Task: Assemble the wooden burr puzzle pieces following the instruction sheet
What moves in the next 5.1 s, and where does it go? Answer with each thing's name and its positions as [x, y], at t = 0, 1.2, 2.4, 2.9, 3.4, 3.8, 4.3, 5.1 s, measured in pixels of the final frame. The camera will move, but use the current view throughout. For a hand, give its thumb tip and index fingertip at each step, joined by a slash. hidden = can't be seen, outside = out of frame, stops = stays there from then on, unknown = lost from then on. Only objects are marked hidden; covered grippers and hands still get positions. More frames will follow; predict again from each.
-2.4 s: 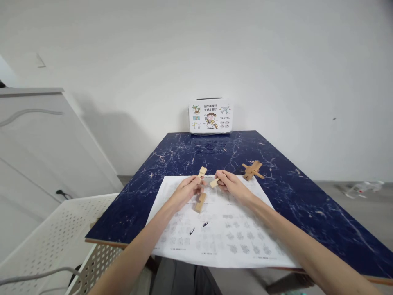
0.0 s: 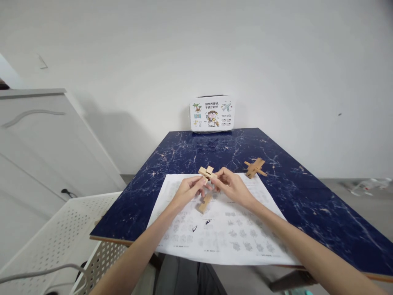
light wooden notched puzzle piece: [204, 204] [204, 204] hidden [202, 178] stops
left hand: [207, 180]/[212, 184] [203, 183]/[197, 189] [208, 181]/[209, 185] [211, 186]/[212, 179] [210, 185]/[207, 173] [210, 185]/[207, 172] [211, 188]/[208, 172] [215, 191]/[207, 174]
right hand: [212, 179]/[216, 181] [219, 174]/[222, 180] [218, 175]/[218, 178] [212, 181]/[213, 177] [212, 181]/[214, 178] [213, 181]/[215, 179] stops

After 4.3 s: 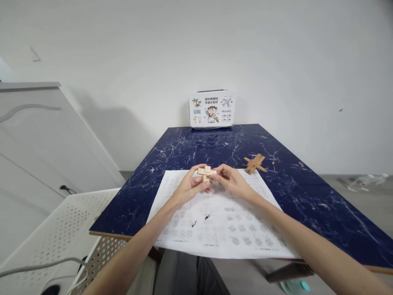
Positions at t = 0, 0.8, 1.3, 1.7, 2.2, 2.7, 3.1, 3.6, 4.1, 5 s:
light wooden notched puzzle piece: [207, 175] [207, 176] [207, 177] [200, 165] [193, 162] [197, 164] [199, 164] [199, 165] [203, 168] [201, 166]
light wooden notched puzzle piece: [213, 172] [212, 173] [212, 172] [206, 165] [202, 173] [204, 177] [207, 171] [208, 166] [213, 172] [215, 169]
light wooden notched puzzle piece: [203, 171] [203, 172] [203, 172] [197, 162] [194, 160] [195, 161] [197, 161] [197, 161] [201, 166] [199, 165]
left hand: [211, 184]/[207, 168] [214, 187]/[207, 170] [213, 188]/[205, 171] [209, 173]/[200, 161] [198, 162]/[197, 162] [205, 170]/[196, 161] [207, 173]/[196, 159] [206, 173]/[194, 157] [209, 179]/[199, 161] [207, 175]/[197, 159]
right hand: [212, 175]/[213, 175] [212, 174]/[211, 174] [213, 175]/[212, 175] [212, 167]/[211, 162] [214, 167]/[213, 165] [203, 190]/[203, 167] [211, 174]/[212, 173] [215, 164]/[215, 168] [214, 170]/[215, 173] [216, 162]/[210, 170]

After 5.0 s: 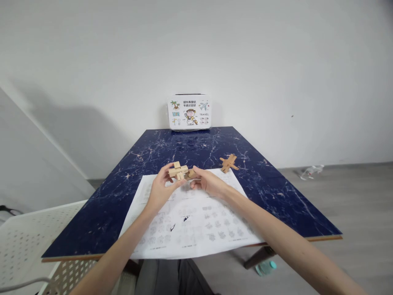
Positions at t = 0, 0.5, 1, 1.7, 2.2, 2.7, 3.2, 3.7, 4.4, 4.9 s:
light wooden notched puzzle piece: [179, 171] [181, 173] [184, 176] [184, 178] [186, 179] [186, 180] [185, 180] [183, 180] [185, 181] [186, 184]
light wooden notched puzzle piece: [192, 174] [198, 182] [197, 183] [196, 185] [197, 184] [197, 184] [196, 182] [191, 179] [188, 176] [189, 179]
light wooden notched puzzle piece: [177, 170] [180, 173] [181, 175] [181, 177] [181, 176] [182, 176] [183, 176] [183, 174] [181, 176] [182, 180]
left hand: [185, 180]/[175, 164] [187, 182]/[179, 166] [190, 185]/[182, 169] [189, 186]/[184, 174] [190, 189]/[183, 171] [191, 190]/[184, 170] [181, 175]/[182, 172] [180, 175]/[179, 171] [182, 178]/[179, 178] [183, 181]/[182, 178]
right hand: [193, 166]/[188, 175] [192, 170]/[192, 181] [189, 175]/[187, 183] [189, 177]/[192, 186] [189, 176]/[189, 185] [190, 176]/[188, 185] [189, 173]/[188, 184] [191, 175]/[186, 178] [189, 181]/[186, 175] [185, 183]/[184, 179]

